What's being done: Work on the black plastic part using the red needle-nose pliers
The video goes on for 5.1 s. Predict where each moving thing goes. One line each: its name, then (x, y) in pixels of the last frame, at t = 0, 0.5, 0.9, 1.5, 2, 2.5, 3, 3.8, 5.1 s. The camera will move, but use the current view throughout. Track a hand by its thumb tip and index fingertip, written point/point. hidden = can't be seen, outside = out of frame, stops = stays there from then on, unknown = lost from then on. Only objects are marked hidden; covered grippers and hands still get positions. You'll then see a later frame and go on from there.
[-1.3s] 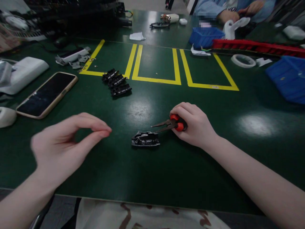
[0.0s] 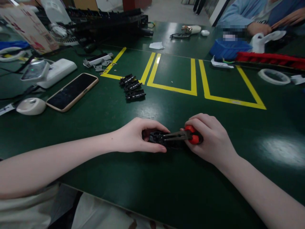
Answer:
left hand: (166, 151)/(171, 135) (166, 154)/(170, 138) (165, 154)/(170, 137) (165, 154)/(171, 137) (163, 156)/(170, 139) (163, 156)/(170, 138) (163, 156)/(170, 139) (164, 156)/(169, 138) (165, 158)/(170, 144)
right hand: (186, 133)/(186, 129) (184, 133)/(184, 131) (183, 132)/(184, 133) (183, 133)/(185, 133) (183, 133)/(186, 134) (184, 134)/(187, 133) (184, 135)/(187, 136) (181, 141)/(182, 133) (192, 130)/(186, 134)

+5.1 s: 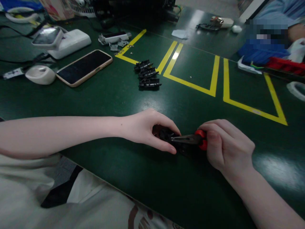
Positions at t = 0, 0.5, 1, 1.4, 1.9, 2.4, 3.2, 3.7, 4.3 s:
left hand: (174, 154)/(180, 140) (172, 152)/(179, 137) (172, 155)/(178, 141) (171, 154)/(179, 139) (171, 155)/(179, 141) (170, 154)/(178, 140) (171, 156)/(178, 142) (170, 159)/(176, 145) (169, 158)/(178, 144)

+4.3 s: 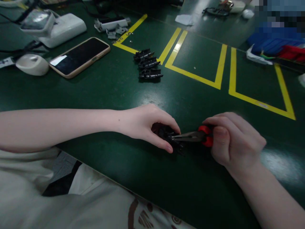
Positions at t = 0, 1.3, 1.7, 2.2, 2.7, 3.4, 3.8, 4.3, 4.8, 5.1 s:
left hand: (170, 153)/(180, 138) (169, 153)/(179, 138) (169, 152)/(180, 136) (169, 152)/(180, 136) (168, 151)/(179, 137) (171, 149)/(178, 133) (173, 147)/(172, 129) (174, 146)/(159, 128) stops
right hand: (213, 126)/(202, 128) (208, 126)/(199, 129) (208, 125)/(199, 126) (208, 125)/(203, 111) (208, 126)/(197, 117) (207, 126)/(199, 126) (206, 125)/(199, 129) (204, 125)/(197, 131) stops

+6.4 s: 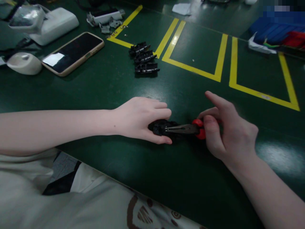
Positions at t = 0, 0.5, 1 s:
right hand: (204, 116)/(201, 92) (200, 119)/(189, 116) (202, 118)/(193, 103)

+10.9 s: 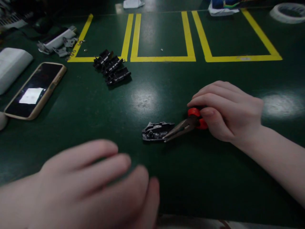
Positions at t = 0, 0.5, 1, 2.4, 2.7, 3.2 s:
black plastic part with grey trim: (159, 132) (161, 133) (168, 140) (166, 136) stops
left hand: (138, 194)/(154, 172) (163, 142)/(163, 124) (171, 150)/(172, 129) (170, 148)/(172, 125) (170, 147)/(171, 128) (169, 148)/(170, 128)
right hand: (199, 109)/(190, 110) (207, 107)/(194, 110) (208, 106)/(195, 110) (200, 107)/(193, 114) stops

